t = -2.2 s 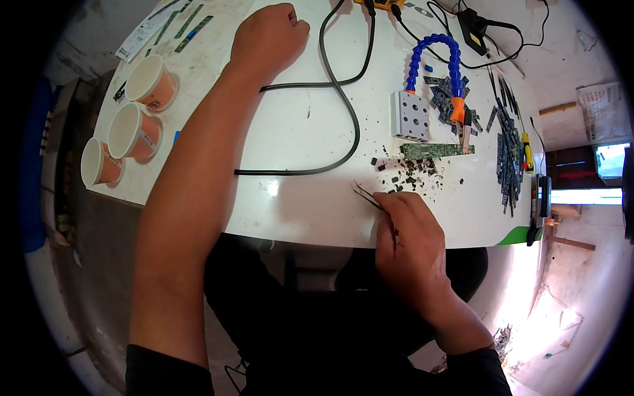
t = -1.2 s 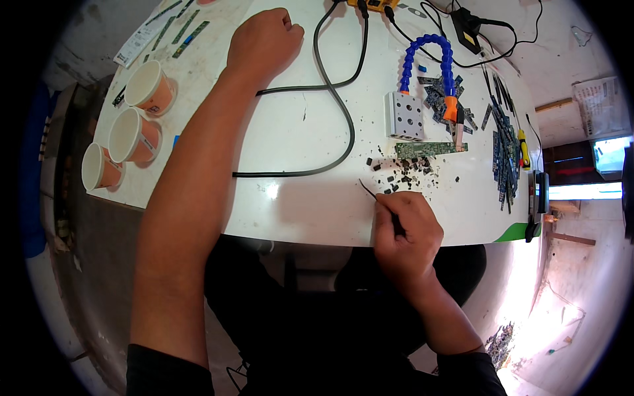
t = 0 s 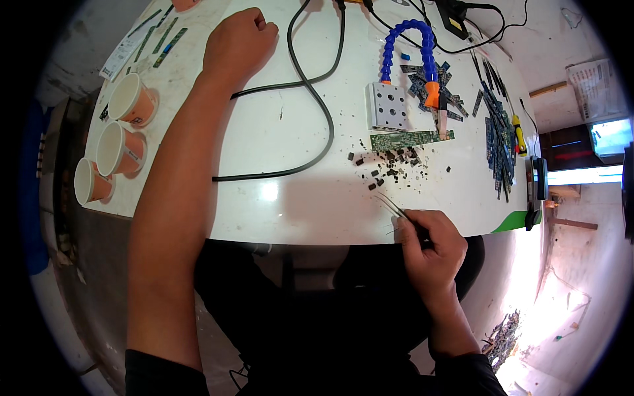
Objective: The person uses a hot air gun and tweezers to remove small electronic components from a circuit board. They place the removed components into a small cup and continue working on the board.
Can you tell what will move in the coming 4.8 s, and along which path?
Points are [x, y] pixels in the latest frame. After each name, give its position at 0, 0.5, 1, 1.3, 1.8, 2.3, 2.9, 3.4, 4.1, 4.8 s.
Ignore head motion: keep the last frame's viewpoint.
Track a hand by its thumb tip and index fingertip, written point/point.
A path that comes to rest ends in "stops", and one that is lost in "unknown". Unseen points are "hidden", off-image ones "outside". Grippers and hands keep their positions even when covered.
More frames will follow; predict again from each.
black curved tweezers: [401, 213] [387, 206] [385, 204] [394, 206] [489, 125] [483, 32] [481, 25] [495, 168] [472, 166] [464, 160]
tiny black chip: [380, 181] [380, 181] [380, 181] [380, 181] [480, 104] hidden hidden hidden hidden hidden
right hand: [405, 221]/[410, 214] [389, 215]/[393, 212] [388, 215]/[391, 212] [399, 216]/[401, 214] [495, 135]/[489, 140] [471, 30]/[471, 36] [470, 27]/[473, 35] [494, 176]/[494, 170] [470, 184]/[469, 173] [449, 179]/[455, 165]

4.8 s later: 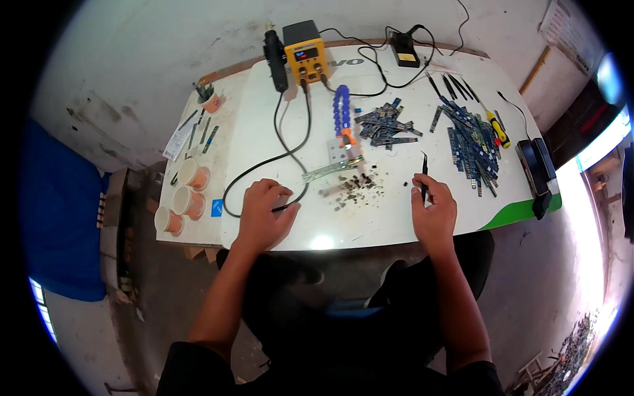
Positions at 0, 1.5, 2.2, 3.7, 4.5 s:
left hand: [293, 202]/[287, 198] [273, 197]/[271, 193] [271, 199]/[270, 197] [268, 200]/[268, 195] [249, 195]/[249, 188]

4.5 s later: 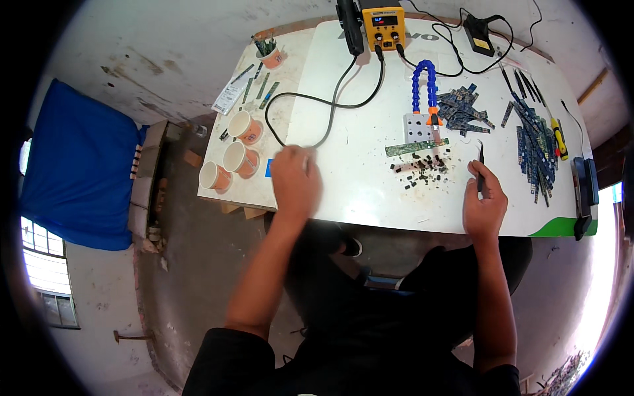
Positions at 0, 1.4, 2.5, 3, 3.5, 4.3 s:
left hand: [310, 160]/[311, 152] [385, 180]/[377, 153] [392, 199]/[388, 172] [399, 198]/[401, 172] [390, 193]/[391, 164] [393, 198]/[397, 170]

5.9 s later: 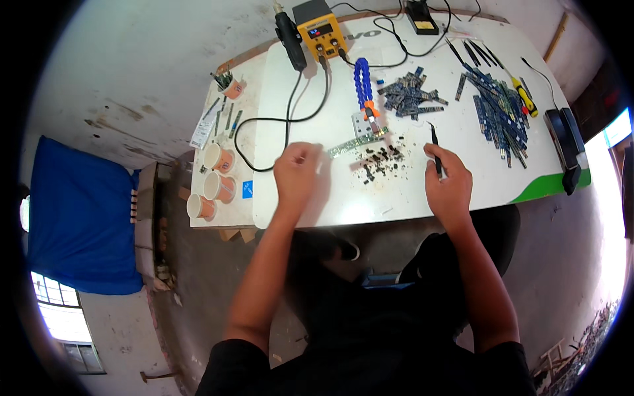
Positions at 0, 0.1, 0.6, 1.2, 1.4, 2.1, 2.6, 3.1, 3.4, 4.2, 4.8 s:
black curved tweezers: [435, 142] [437, 143] [442, 136] [472, 145] [416, 152] [372, 167] [372, 167] [374, 171] [378, 182] [292, 195] [270, 192]
long green circuit board: [358, 142] [358, 142] [358, 142] [358, 142] [358, 142] [358, 142] [358, 142] [360, 150] [361, 166] [266, 200] [241, 201]
left hand: [319, 148]/[319, 150] [293, 108]/[290, 115] [320, 49]/[318, 55] [326, 141]/[331, 148] [317, 144]/[324, 150] [377, 98]/[365, 118] [377, 107]/[375, 120] [377, 108]/[377, 119] [377, 106]/[377, 120] [267, 255]/[276, 255] [273, 251]/[274, 243]
right hand: [434, 163]/[431, 148] [433, 163]/[430, 148] [444, 153]/[441, 141] [465, 154]/[462, 152] [418, 165]/[414, 173] [378, 171]/[370, 175] [376, 172]/[368, 174] [379, 182]/[367, 179] [382, 196]/[370, 196] [299, 199]/[302, 206] [274, 193]/[275, 201]

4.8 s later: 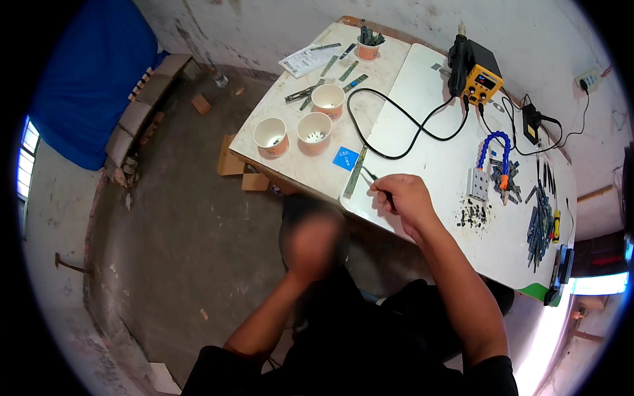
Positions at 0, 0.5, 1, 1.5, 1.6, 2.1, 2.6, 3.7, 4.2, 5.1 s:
black curved tweezers: [373, 177] [323, 90] [306, 86] [350, 80] [352, 82] [350, 84] [385, 22] [406, 28] [489, 278] [545, 233]
long green circuit board: [356, 171] [298, 86] [280, 87] [330, 72] [332, 73] [331, 74] [374, 15] hidden hidden hidden
left hand: [330, 234]/[335, 226] [320, 236]/[319, 232] [324, 231]/[319, 234] [320, 231]/[314, 242] [320, 232]/[313, 243] [319, 233]/[313, 243] [319, 234]/[311, 242] [316, 236]/[309, 244] [331, 240]/[323, 251] [416, 198]/[405, 210]
right hand: [379, 182]/[373, 189] [328, 97]/[331, 108] [313, 91]/[316, 100] [355, 86]/[356, 93] [356, 87]/[358, 93] [355, 90]/[354, 97] [388, 26]/[388, 31] [410, 34]/[409, 42] [484, 286]/[481, 283] [537, 232]/[537, 235]

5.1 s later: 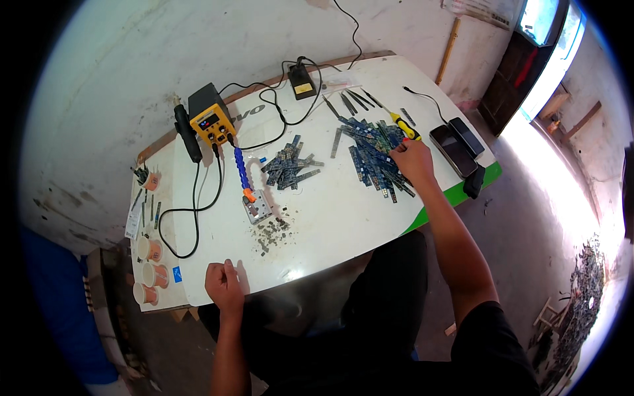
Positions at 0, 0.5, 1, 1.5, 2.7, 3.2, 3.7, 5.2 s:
black curved tweezers: [404, 145] [407, 147] [410, 146] [379, 177] [324, 244] [299, 209] [290, 192] [287, 187]
long green circuit board: hidden hidden [390, 139] [349, 176] [278, 277] [262, 236] [266, 217] [261, 214]
left hand: [227, 262]/[232, 274] [231, 264]/[235, 273] [231, 263]/[235, 273] [230, 264]/[231, 274] [243, 282]/[254, 279] [233, 248]/[240, 258] [260, 190]/[264, 206] [260, 191]/[263, 197]
right hand: [394, 154]/[398, 155] [395, 151]/[401, 156] [396, 151]/[401, 156] [367, 189]/[368, 195] [311, 267]/[313, 267] [286, 219]/[288, 229] [281, 205]/[286, 216] [277, 202]/[284, 211]

